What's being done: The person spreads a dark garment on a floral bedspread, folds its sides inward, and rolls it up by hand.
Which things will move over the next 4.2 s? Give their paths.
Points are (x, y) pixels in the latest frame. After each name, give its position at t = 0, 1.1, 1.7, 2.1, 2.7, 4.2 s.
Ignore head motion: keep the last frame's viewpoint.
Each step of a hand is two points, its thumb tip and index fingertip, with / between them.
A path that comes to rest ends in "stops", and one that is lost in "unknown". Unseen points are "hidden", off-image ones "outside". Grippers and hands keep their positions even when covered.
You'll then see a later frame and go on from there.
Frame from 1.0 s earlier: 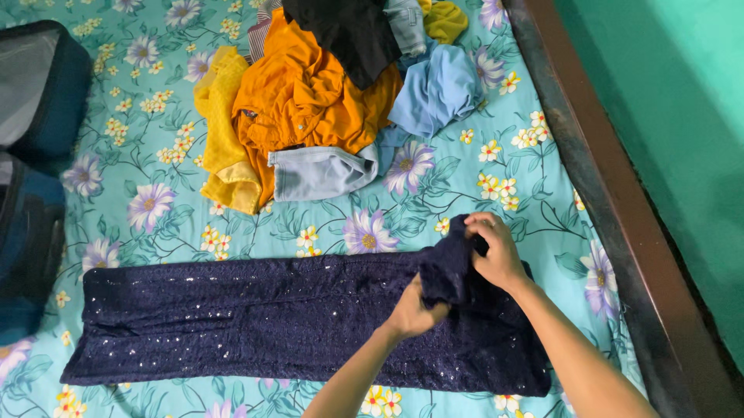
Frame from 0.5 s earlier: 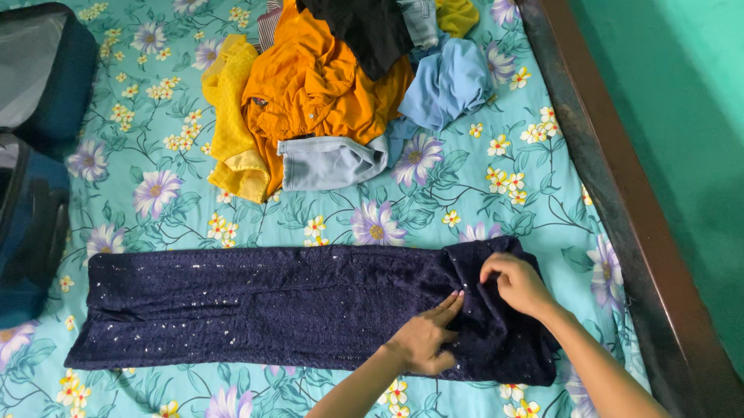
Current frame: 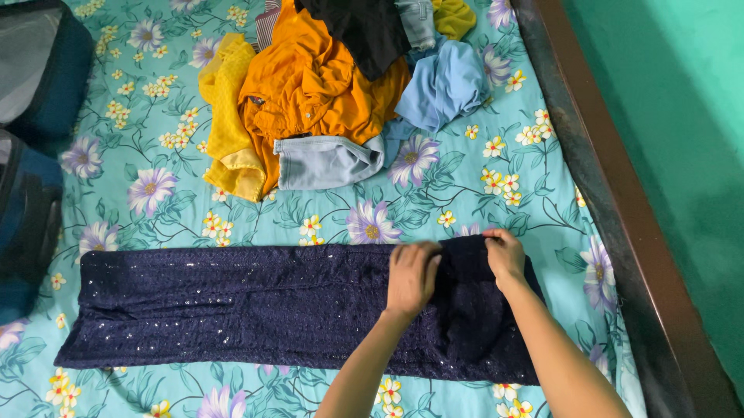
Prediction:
left hand: (435, 261)/(434, 251) (434, 247)/(429, 244) (455, 240)/(448, 219) (463, 303)/(474, 295) (411, 257)/(401, 232) (363, 302)/(373, 298)
right hand: (485, 239)/(486, 234) (486, 235)/(493, 240) (535, 247)/(531, 240) (490, 252)/(491, 257) (510, 232)/(505, 229) (465, 306)/(461, 288)

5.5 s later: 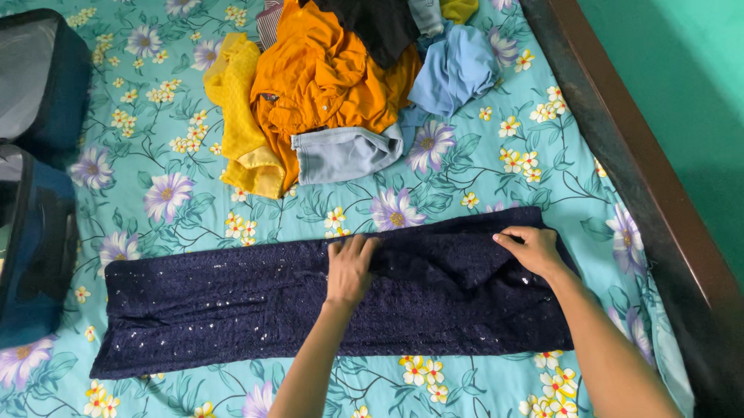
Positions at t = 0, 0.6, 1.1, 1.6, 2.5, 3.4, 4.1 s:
navy sequined garment: (332, 297) (334, 300) (329, 301) (339, 294) (335, 299) (311, 303) (311, 303)
left hand: (365, 264)/(375, 243) (357, 266)/(329, 247) (347, 268)/(339, 271) (356, 270)/(340, 262) (282, 284)/(259, 257) (350, 280)/(337, 255) (276, 287)/(259, 258)
right hand: (495, 238)/(501, 236) (443, 272)/(440, 259) (426, 283)/(428, 252) (426, 282)/(428, 251) (415, 264)/(419, 241) (401, 266)/(406, 240) (290, 294)/(290, 265)

